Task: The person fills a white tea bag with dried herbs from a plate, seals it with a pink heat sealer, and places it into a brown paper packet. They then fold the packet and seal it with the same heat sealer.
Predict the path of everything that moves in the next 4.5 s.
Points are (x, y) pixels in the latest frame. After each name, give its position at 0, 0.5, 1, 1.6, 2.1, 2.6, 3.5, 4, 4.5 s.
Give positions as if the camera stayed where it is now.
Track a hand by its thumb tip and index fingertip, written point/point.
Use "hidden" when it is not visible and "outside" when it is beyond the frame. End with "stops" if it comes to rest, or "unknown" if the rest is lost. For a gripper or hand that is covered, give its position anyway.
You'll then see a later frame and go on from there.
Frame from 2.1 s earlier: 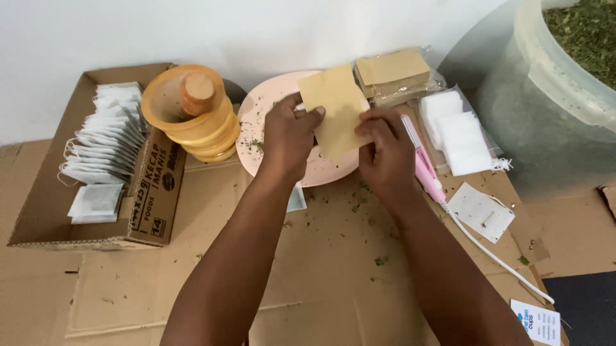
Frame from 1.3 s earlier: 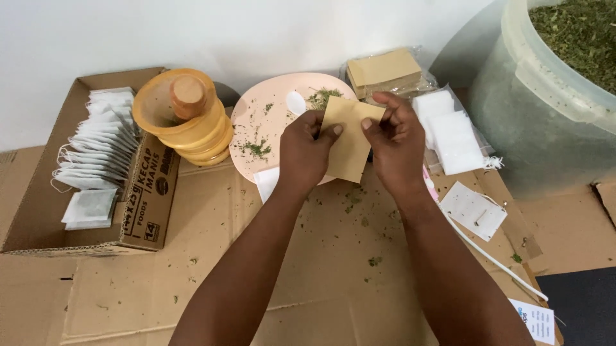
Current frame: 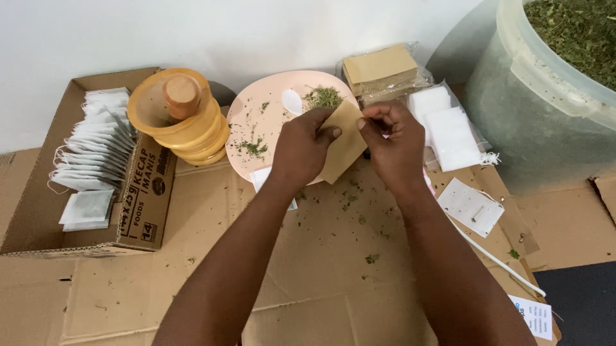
brown paper packet: (341, 140) (328, 133) (333, 122) (332, 118) (333, 121) (342, 121) stops
left hand: (338, 129)/(340, 114) (325, 115)/(332, 102) (315, 113)/(313, 87) (317, 117)/(310, 82) (307, 114)/(308, 91) (352, 157)/(349, 86) (347, 157)/(348, 93) stops
right hand: (360, 120)/(366, 112) (353, 132)/(358, 108) (363, 123)/(372, 105) (362, 117)/(375, 99) (362, 120)/(378, 94) (363, 117)/(379, 104) (375, 112)/(370, 108) (365, 124)/(369, 113) (368, 120)/(372, 114)

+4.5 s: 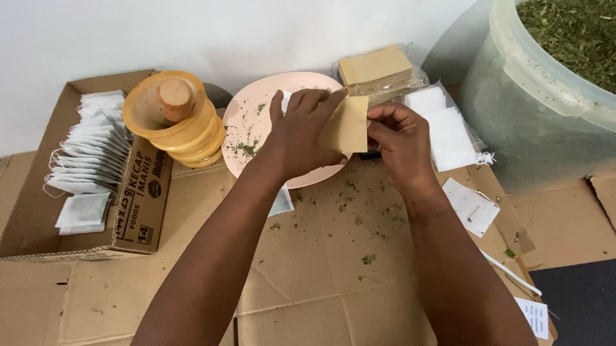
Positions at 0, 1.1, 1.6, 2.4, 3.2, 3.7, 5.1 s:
brown paper packet: (340, 125) (338, 123) (338, 118) (334, 114) (325, 128) (311, 145) (233, 220)
left hand: (344, 161)/(344, 95) (332, 149)/(340, 96) (325, 127)/(339, 115) (302, 118)/(313, 109) (317, 150)/(335, 94) (300, 174)/(327, 121) (242, 233)/(258, 188)
right hand: (364, 121)/(368, 115) (368, 114)/(366, 109) (361, 115)/(364, 121) (358, 118)/(367, 125) (333, 139)/(347, 144) (324, 163)/(331, 164) (253, 229)/(239, 229)

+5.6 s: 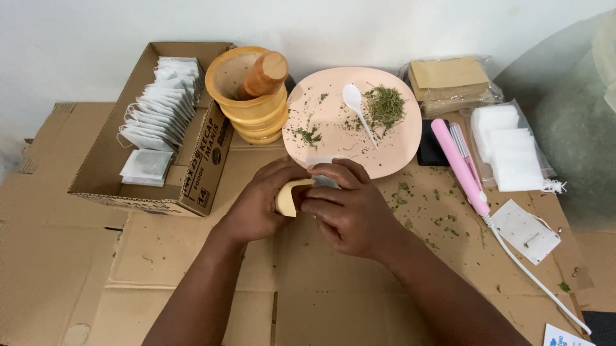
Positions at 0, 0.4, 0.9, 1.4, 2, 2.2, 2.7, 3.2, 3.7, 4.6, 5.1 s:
filled white tea bag: (323, 176) (323, 176) (323, 176) (324, 186) (340, 172) (339, 171) (317, 196) (319, 198) (320, 202) (317, 209) (316, 212)
left hand: (295, 207)/(316, 172) (299, 205)/(315, 175) (296, 206)/(313, 173) (290, 209)/(310, 176) (296, 208)/(316, 174) (298, 209)/(318, 176) (298, 212)/(321, 180) (296, 216)/(322, 181) (295, 218)/(325, 179) stops
right hand: (315, 210)/(303, 207) (315, 209)/(300, 207) (344, 170)/(333, 152) (331, 170)/(322, 153) (360, 163)/(356, 155) (361, 162)/(363, 157) (334, 190)/(338, 186) (327, 200)/(334, 191) (332, 197)/(327, 196) (334, 203)/(318, 206) (332, 203)/(314, 205)

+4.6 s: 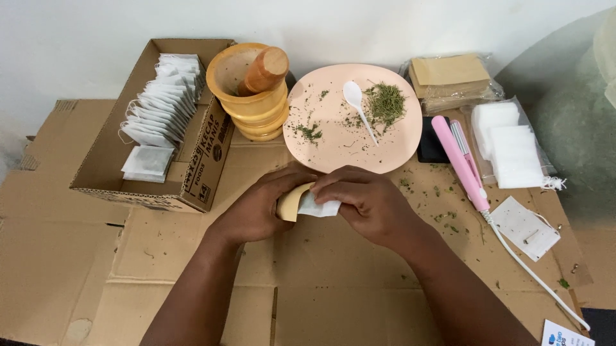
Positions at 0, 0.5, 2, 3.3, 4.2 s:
brown paper packet: (291, 203) (292, 204) (299, 210) (308, 200) (304, 196)
filled white tea bag: (317, 205) (316, 208) (315, 221) hidden hidden
left hand: (295, 214)/(328, 176) (295, 214)/(327, 174) (299, 225)/(334, 187) (310, 206)/(334, 179) (293, 196)/(329, 170)
right hand: (334, 200)/(318, 202) (332, 199)/(313, 201) (332, 220)/(320, 219) (324, 215)/(328, 207) (313, 198)/(320, 198)

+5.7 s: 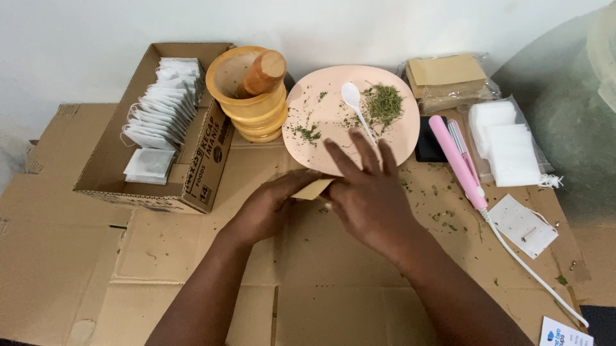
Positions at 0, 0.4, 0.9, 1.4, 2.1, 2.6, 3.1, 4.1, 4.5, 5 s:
brown paper packet: (310, 191) (309, 192) (300, 193) (302, 196) (298, 192) (300, 186) (297, 185) (302, 188) (300, 186) (296, 188)
left hand: (301, 194)/(327, 167) (298, 192)/(325, 167) (296, 188)/(311, 174) (304, 189)/(315, 174) (301, 183)/(312, 173) (295, 185)/(302, 170) (290, 183)/(301, 169) (289, 184)/(304, 171) (292, 187)/(301, 172) (296, 185)/(315, 173)
right hand: (327, 202)/(332, 198) (332, 197)/(332, 198) (319, 200)/(319, 201) (309, 204)/(312, 204) (317, 201)/(312, 197) (331, 193)/(324, 163) (332, 183)/(324, 179) (348, 174)/(337, 168) (342, 185)/(332, 176) (320, 194)/(307, 188)

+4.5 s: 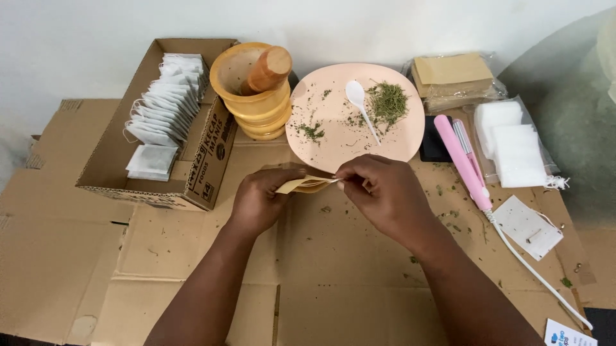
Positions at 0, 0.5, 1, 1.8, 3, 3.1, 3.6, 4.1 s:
left hand: (295, 186)/(305, 170) (299, 184)/(319, 171) (296, 182)/(315, 172) (296, 186)/(311, 170) (309, 194)/(322, 172) (310, 198)/(323, 176) (308, 191)/(321, 172) (312, 192)/(322, 174)
right hand: (346, 184)/(336, 175) (324, 193)/(311, 187) (327, 198)/(306, 184) (336, 188)/(323, 186) (320, 195)/(310, 183) (322, 194)/(310, 183) (322, 190)/(320, 188) (321, 191)/(319, 187)

